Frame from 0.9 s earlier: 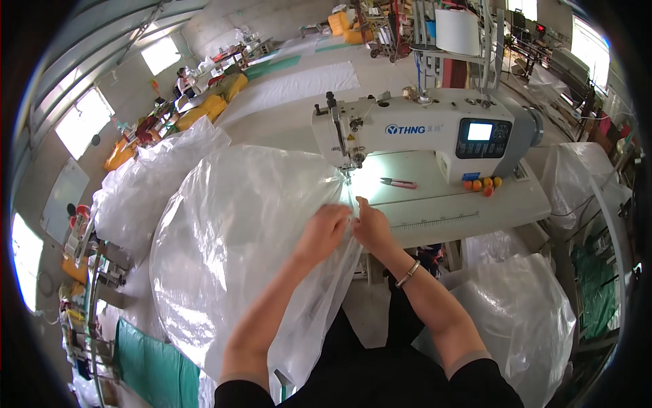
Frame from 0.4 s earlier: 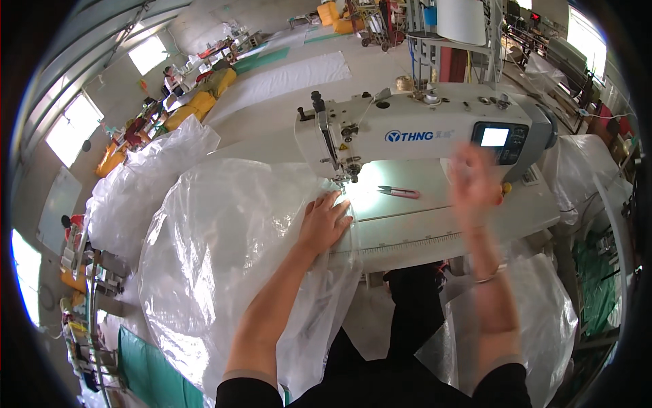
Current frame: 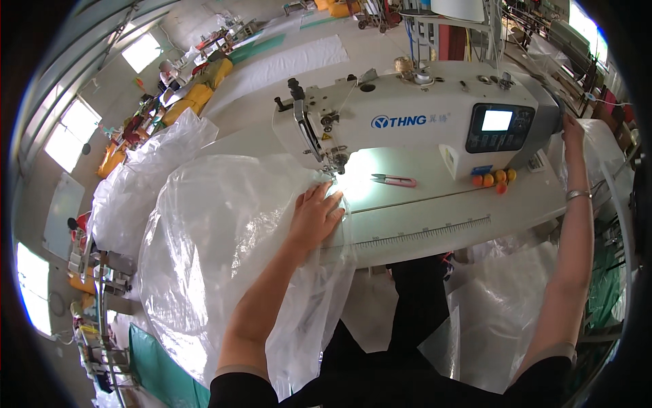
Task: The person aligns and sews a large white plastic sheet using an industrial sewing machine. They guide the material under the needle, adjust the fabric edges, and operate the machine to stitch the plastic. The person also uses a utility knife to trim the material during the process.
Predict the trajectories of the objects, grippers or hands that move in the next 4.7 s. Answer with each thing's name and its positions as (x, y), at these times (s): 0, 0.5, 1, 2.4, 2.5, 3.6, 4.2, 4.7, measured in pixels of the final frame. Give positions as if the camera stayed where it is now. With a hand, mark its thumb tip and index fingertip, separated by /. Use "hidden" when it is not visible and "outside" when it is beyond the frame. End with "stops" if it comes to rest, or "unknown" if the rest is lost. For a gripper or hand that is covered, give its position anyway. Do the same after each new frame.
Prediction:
large translucent white plastic sheet: (242, 265) (247, 265) (244, 264) (241, 267) (241, 265) (244, 265) (245, 263) (254, 252)
left hand: (343, 212)/(342, 194) (345, 217)/(345, 197) (347, 217)/(347, 197) (329, 185)/(327, 177) (323, 179)/(323, 172) (332, 182)/(329, 181) (341, 192)/(326, 172) (327, 201)/(315, 181)
right hand: (566, 113)/(563, 115) (475, 175)/(477, 169) (570, 102)/(574, 100) (395, 188)/(394, 177) (341, 197)/(354, 191) (344, 207)/(345, 203) (345, 217)/(345, 198) (332, 223)/(335, 204)

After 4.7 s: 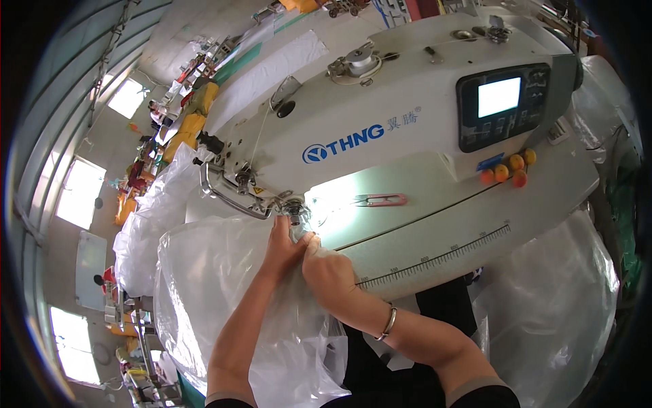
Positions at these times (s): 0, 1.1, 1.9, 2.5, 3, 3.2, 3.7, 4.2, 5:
large translucent white plastic sheet: (244, 306) (245, 309) (243, 315) (244, 319) (239, 323) (238, 320) (237, 318) (244, 322) (242, 330)
dark sewing machine handwheel: (577, 73) (579, 61) (571, 60) (568, 55) (574, 58) stops
left hand: (310, 234)/(293, 212) (326, 236)/(302, 209) (331, 245)/(295, 207) (330, 243)/(296, 206) (328, 244)/(320, 226) (328, 243)/(320, 225) (324, 238)/(314, 224) (320, 214)/(317, 217) (312, 238)/(306, 229)
right hand: (318, 259)/(317, 237) (583, 56)/(585, 49) (581, 69)/(578, 66) (583, 69)/(581, 65) (339, 288)/(335, 269) (333, 290)/(329, 271) (334, 288)/(329, 271) (332, 277)/(331, 266) (328, 280)/(330, 263)

